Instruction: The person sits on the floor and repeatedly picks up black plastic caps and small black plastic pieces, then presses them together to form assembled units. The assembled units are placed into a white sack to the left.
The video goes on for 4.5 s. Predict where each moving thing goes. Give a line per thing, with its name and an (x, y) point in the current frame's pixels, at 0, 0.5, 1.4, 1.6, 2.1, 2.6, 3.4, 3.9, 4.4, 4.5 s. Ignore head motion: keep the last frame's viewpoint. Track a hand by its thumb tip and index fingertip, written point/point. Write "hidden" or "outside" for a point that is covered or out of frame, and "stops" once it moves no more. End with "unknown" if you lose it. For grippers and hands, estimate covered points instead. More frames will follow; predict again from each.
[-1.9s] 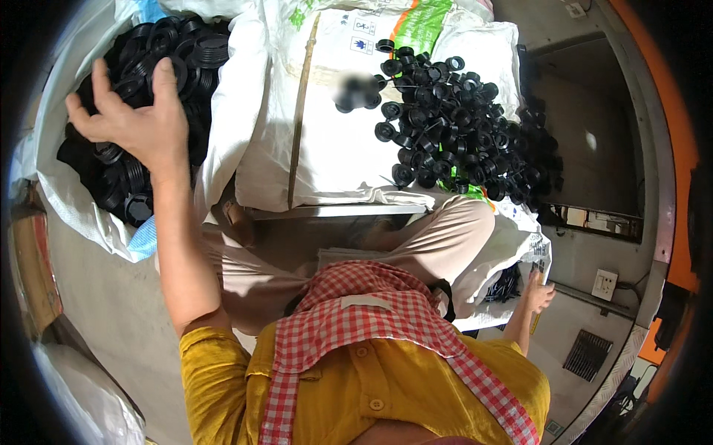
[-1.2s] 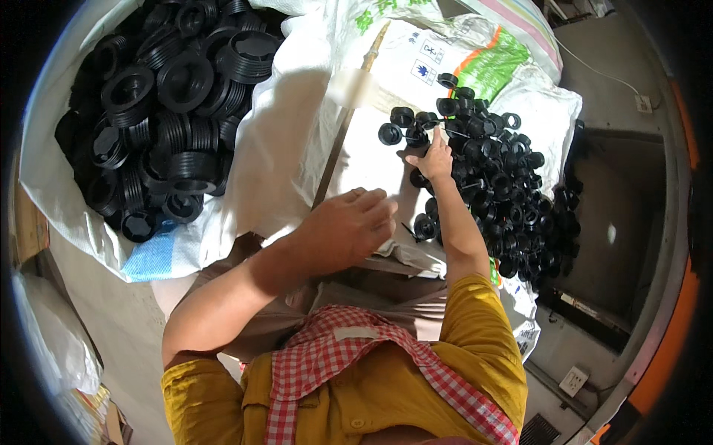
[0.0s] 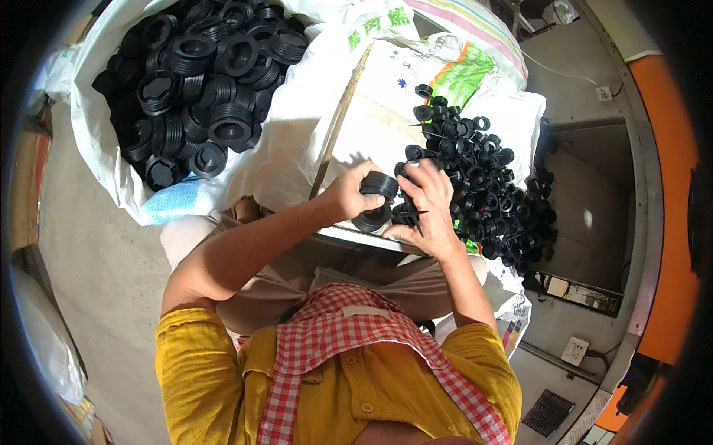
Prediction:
pair of black threaded caps: (374, 200) (380, 200) (386, 231) (396, 237) (391, 261) (409, 266) (335, 169) (178, 56) hidden hidden
pair of black threaded caps: (408, 202) (378, 213) (389, 261) (391, 271) (422, 288) (470, 291) (504, 268) (449, 227) (413, 196) (391, 201)
left hand: (381, 201)/(383, 182) (374, 215)/(373, 191) (374, 238)/(396, 212) (379, 242)/(407, 225) (392, 272)/(406, 263) (394, 286)/(415, 294) (326, 158)/(341, 117) (182, 52)/(146, 18) (402, 239)/(408, 161) (390, 212)/(400, 185)
right hand: (385, 229)/(406, 178) (387, 214)/(400, 196) (392, 250)/(400, 229) (391, 263)/(389, 240) (401, 278)/(385, 275) (449, 282)/(431, 296) (467, 273)/(452, 287) (444, 197)/(436, 182) (435, 188)/(425, 182) (401, 197)/(407, 179)

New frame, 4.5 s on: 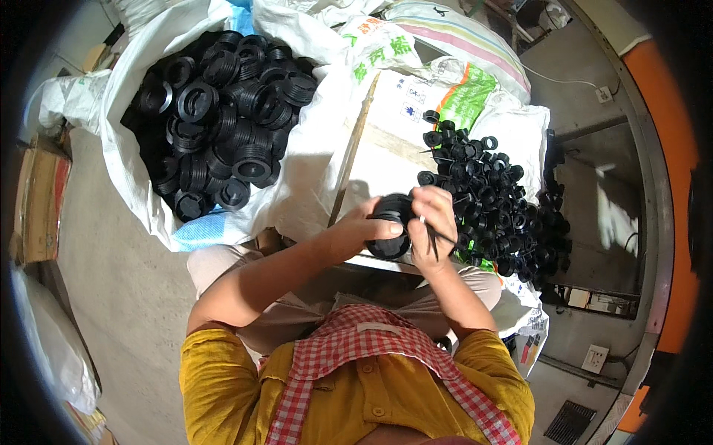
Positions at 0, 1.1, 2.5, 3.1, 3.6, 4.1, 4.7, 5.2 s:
pair of black threaded caps: (391, 226) (401, 234) (393, 244) (386, 271) (413, 231) (387, 259) (283, 118) hidden
left hand: (399, 236)/(408, 211) (405, 252)/(408, 208) (390, 260)/(399, 222) (381, 275)/(401, 255) (404, 241)/(414, 229) (397, 259)/(401, 264) (303, 129)/(273, 85) (243, 97)/(225, 65)
right hand: (408, 222)/(413, 205) (420, 209)/(415, 227) (408, 214)/(400, 230) (394, 244)/(387, 260) (423, 248)/(424, 272) (406, 262)/(409, 248) (537, 291)/(538, 294) (483, 253)/(492, 236)

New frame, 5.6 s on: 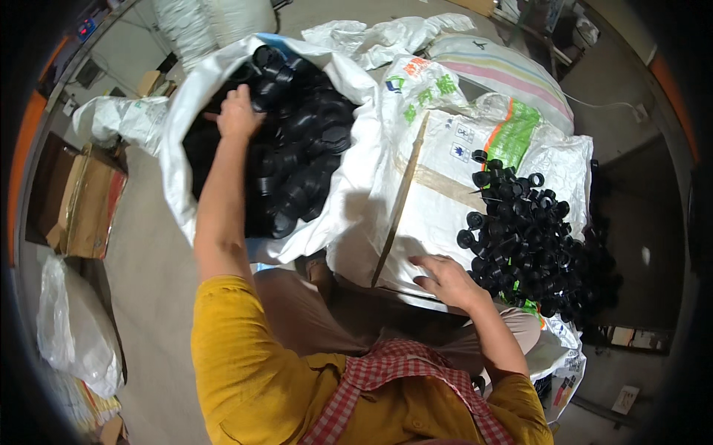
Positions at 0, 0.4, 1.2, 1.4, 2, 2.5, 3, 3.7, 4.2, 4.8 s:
white woven sack of black caps: (273, 145) (256, 151) (265, 151) stops
pair of black threaded caps: hidden hidden (423, 250) (419, 252) (424, 250) (442, 244) (434, 293) (421, 294) (436, 291) (375, 208)
left hand: (256, 117)/(245, 92) (242, 129)/(240, 94) (410, 271)/(419, 257) (401, 268)/(409, 253) (402, 277)/(412, 259) (431, 250)/(429, 234) (422, 293)/(444, 276) (419, 297)/(431, 288) (428, 275)/(442, 271) (379, 221)/(386, 186)
right hand: (420, 279)/(417, 259) (478, 273)/(484, 261) (434, 258)/(442, 252) (433, 259)/(439, 258) (448, 266)/(451, 260) (445, 273)/(450, 268) (444, 290)/(448, 262) (426, 310)/(425, 303) (465, 290)/(451, 299) (466, 257)/(467, 248)

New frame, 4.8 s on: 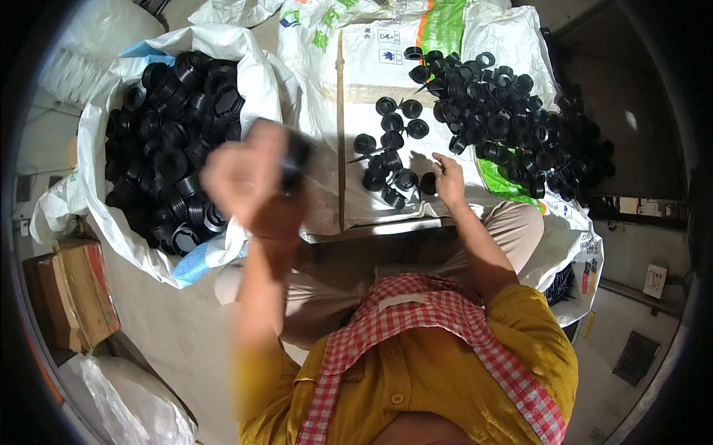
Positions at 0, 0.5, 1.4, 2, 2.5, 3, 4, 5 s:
pair of black threaded caps: (418, 181) (406, 186) (382, 195) (431, 251) (382, 208) (168, 132) hidden hidden
pair of black threaded caps: (384, 189) (384, 189) (384, 189) (384, 189) (384, 189) (365, 169) (373, 228) (420, 247)
left hand: (300, 168)/(281, 130) (361, 164)/(369, 153) (381, 191)/(376, 178) (379, 215)/(394, 208) (386, 207)/(392, 184) (224, 130)/(154, 111) (380, 214)/(370, 194) (380, 220)/(383, 209)
right hand: (436, 164)/(434, 154) (410, 183)/(410, 173) (400, 205)/(399, 183) (449, 259)/(446, 273) (405, 185)/(399, 169) (378, 160)/(378, 144) (392, 210)/(384, 195) (441, 262)/(437, 274)

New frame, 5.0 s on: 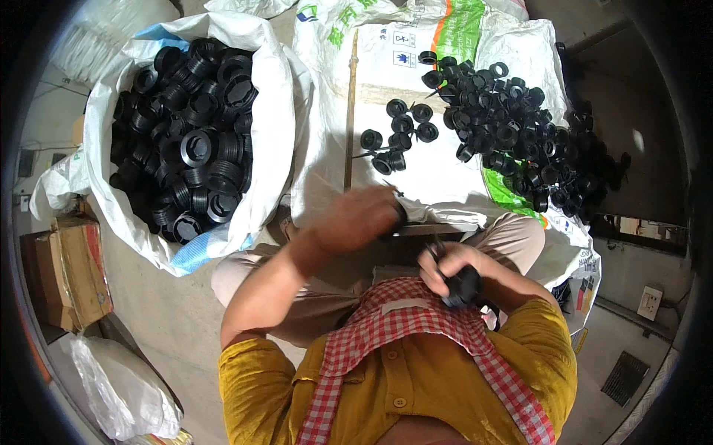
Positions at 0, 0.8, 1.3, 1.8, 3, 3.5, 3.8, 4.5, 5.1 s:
pair of black threaded caps: (429, 254) (267, 131) hidden hidden hidden hidden hidden hidden hidden
cluster of black caps on stems: (387, 150) (387, 150) (401, 159) (397, 180) (387, 166) (390, 183) (374, 158) (402, 238) (393, 199)
left hand: (384, 221)/(387, 212) (283, 125)/(254, 94) (384, 176)/(385, 145) (386, 186)/(378, 173) (374, 179)/(370, 153) (359, 164)/(354, 139) (360, 160)/(356, 141) (396, 223)/(411, 208) (403, 203)/(404, 178)
right hand: (442, 269)/(437, 280) (411, 161)/(411, 155) (416, 165)/(423, 173) (394, 204)/(392, 218) (427, 194)/(424, 174) (427, 197)/(418, 176) (441, 198)/(434, 178) (406, 246)/(411, 244) (408, 159)/(407, 169)

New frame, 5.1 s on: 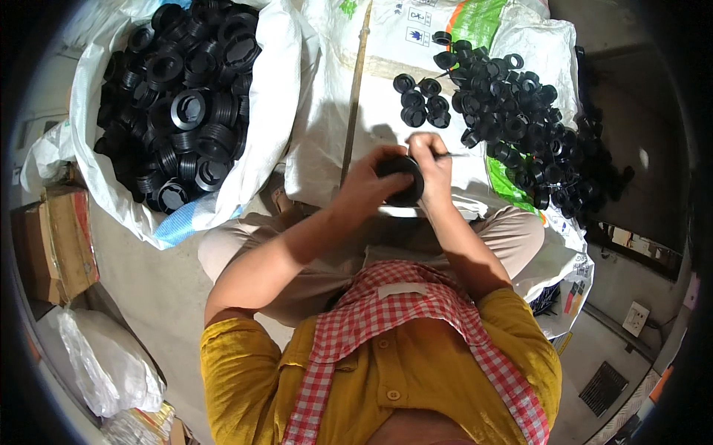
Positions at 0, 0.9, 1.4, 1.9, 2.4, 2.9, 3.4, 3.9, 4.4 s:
pair of black threaded caps: (413, 108) (413, 108) (413, 108) (409, 104) (416, 131) (405, 193) (380, 211) (359, 176) (342, 107)
left hand: (405, 184)/(408, 158) (379, 141)/(395, 113) (387, 171)/(402, 148) (389, 179)/(395, 167) (389, 178)/(395, 156) (419, 181)/(408, 185) (410, 225)/(407, 214) (400, 163)/(412, 132) (328, 130)/(329, 81)
right hand: (415, 138)/(412, 148) (471, 179)/(475, 162) (587, 285)/(610, 285) (431, 132)/(436, 96) (429, 148)/(435, 138) (418, 189)/(423, 155) (421, 205)/(419, 197) (478, 175)/(468, 191) (414, 121)/(411, 102)

